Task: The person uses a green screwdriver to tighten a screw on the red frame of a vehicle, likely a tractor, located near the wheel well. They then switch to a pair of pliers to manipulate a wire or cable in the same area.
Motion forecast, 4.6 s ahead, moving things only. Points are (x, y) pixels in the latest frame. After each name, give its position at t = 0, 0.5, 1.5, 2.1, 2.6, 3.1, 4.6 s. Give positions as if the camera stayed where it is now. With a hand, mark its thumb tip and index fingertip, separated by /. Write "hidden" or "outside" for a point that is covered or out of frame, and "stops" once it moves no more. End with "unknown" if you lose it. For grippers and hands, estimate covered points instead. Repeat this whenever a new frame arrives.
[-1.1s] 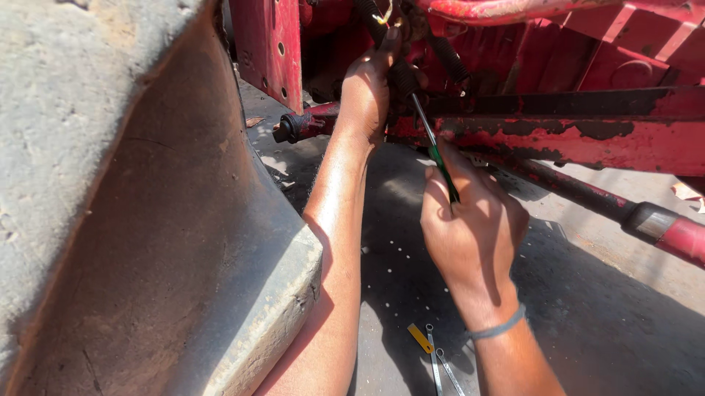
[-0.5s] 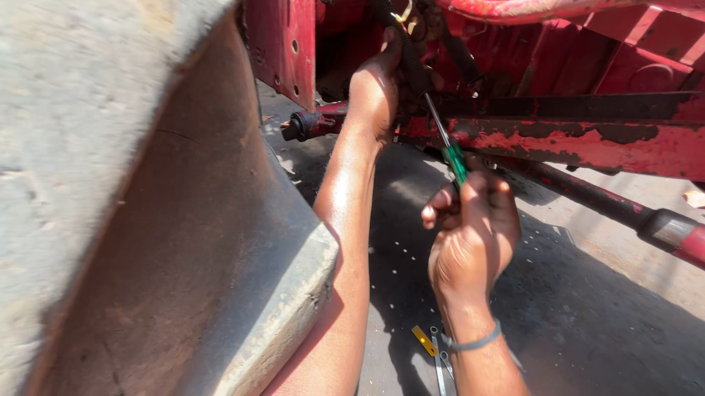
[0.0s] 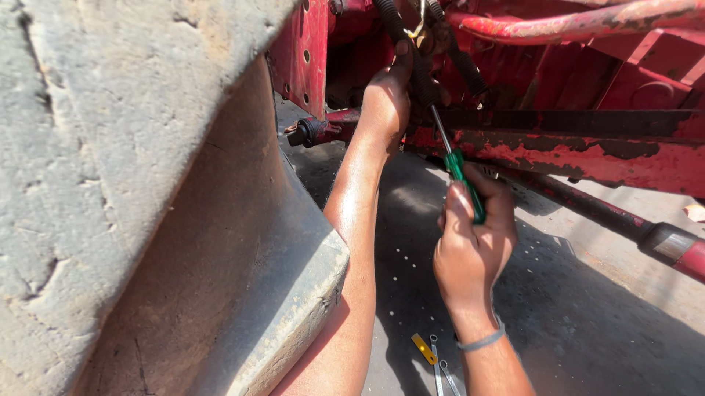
green-handled screwdriver: (451, 155) (461, 208) (472, 172) (453, 150) (457, 167) (475, 189) (456, 160)
left hand: (399, 43)/(432, 73) (404, 44)/(434, 79) (396, 33)/(432, 51) (401, 46)/(431, 58) (410, 47)/(430, 64) (414, 45)/(427, 59) (416, 41)/(435, 68)
right hand: (454, 193)/(463, 177) (463, 235)/(479, 221) (481, 200)/(499, 187) (457, 183)/(471, 169) (462, 193)/(476, 173) (494, 221)/(499, 216) (459, 199)/(473, 190)

